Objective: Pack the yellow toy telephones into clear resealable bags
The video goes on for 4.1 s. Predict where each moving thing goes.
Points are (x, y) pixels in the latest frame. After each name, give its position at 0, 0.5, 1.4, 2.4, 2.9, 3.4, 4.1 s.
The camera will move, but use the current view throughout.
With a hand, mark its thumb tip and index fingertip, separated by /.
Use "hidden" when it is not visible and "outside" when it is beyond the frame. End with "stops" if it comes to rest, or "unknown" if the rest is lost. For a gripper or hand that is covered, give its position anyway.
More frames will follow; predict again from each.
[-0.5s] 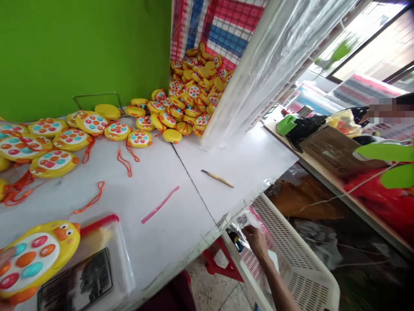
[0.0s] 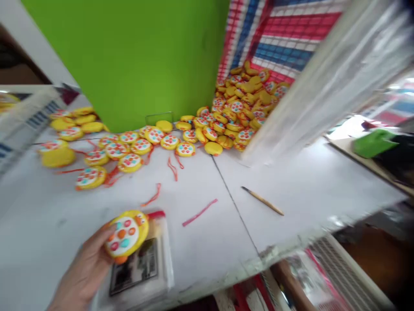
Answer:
yellow toy telephone: (127, 235) (133, 228) (148, 218) (127, 228) (134, 265) (120, 270) (135, 259)
clear resealable bag: hidden hidden (138, 252) (115, 258) (123, 255) (117, 264) (135, 253)
left hand: (120, 229)/(121, 217) (125, 218)/(124, 218) (134, 241)/(139, 235) (98, 249)/(105, 242) (108, 225)/(110, 239) (112, 237)/(123, 234) (113, 235)/(118, 241)
right hand: (259, 241)/(257, 240) (187, 246)/(183, 217) (154, 210)/(158, 207) (139, 227)/(135, 210) (138, 243)/(139, 250) (122, 233)/(119, 242) (222, 204)/(226, 204)

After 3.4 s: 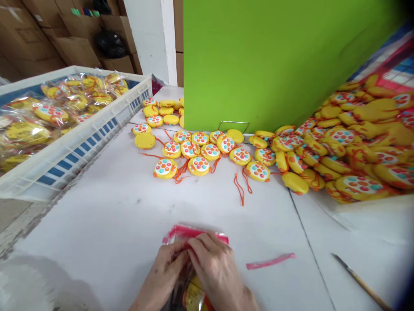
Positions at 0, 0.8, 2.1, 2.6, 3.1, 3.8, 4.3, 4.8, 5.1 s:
yellow toy telephone: (196, 296) (209, 291) hidden hidden hidden hidden hidden hidden hidden
yellow toy telephone: (199, 165) (199, 165) (199, 165) (195, 166) (209, 203) (219, 262) (211, 257) (219, 238) (222, 249)
clear resealable bag: (189, 281) (205, 279) hidden hidden hidden hidden hidden hidden hidden
right hand: (195, 247)/(192, 256) (316, 274)/(315, 272) (235, 216)/(226, 211) (203, 177)/(193, 161) (216, 211)/(214, 201) (218, 269)/(217, 254) (212, 262)/(210, 251) (231, 239)/(225, 224) (233, 251)/(225, 236)

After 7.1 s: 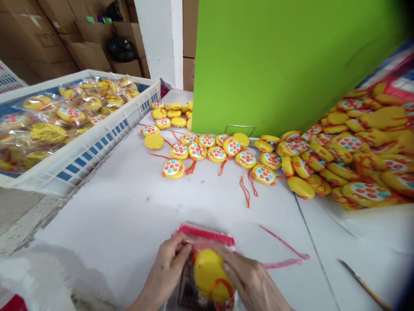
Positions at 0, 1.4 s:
yellow toy telephone: (213, 275) (214, 301)
left hand: (195, 241)/(194, 255) (194, 251)/(192, 258)
right hand: (222, 266)/(213, 257) (276, 270)/(271, 265)

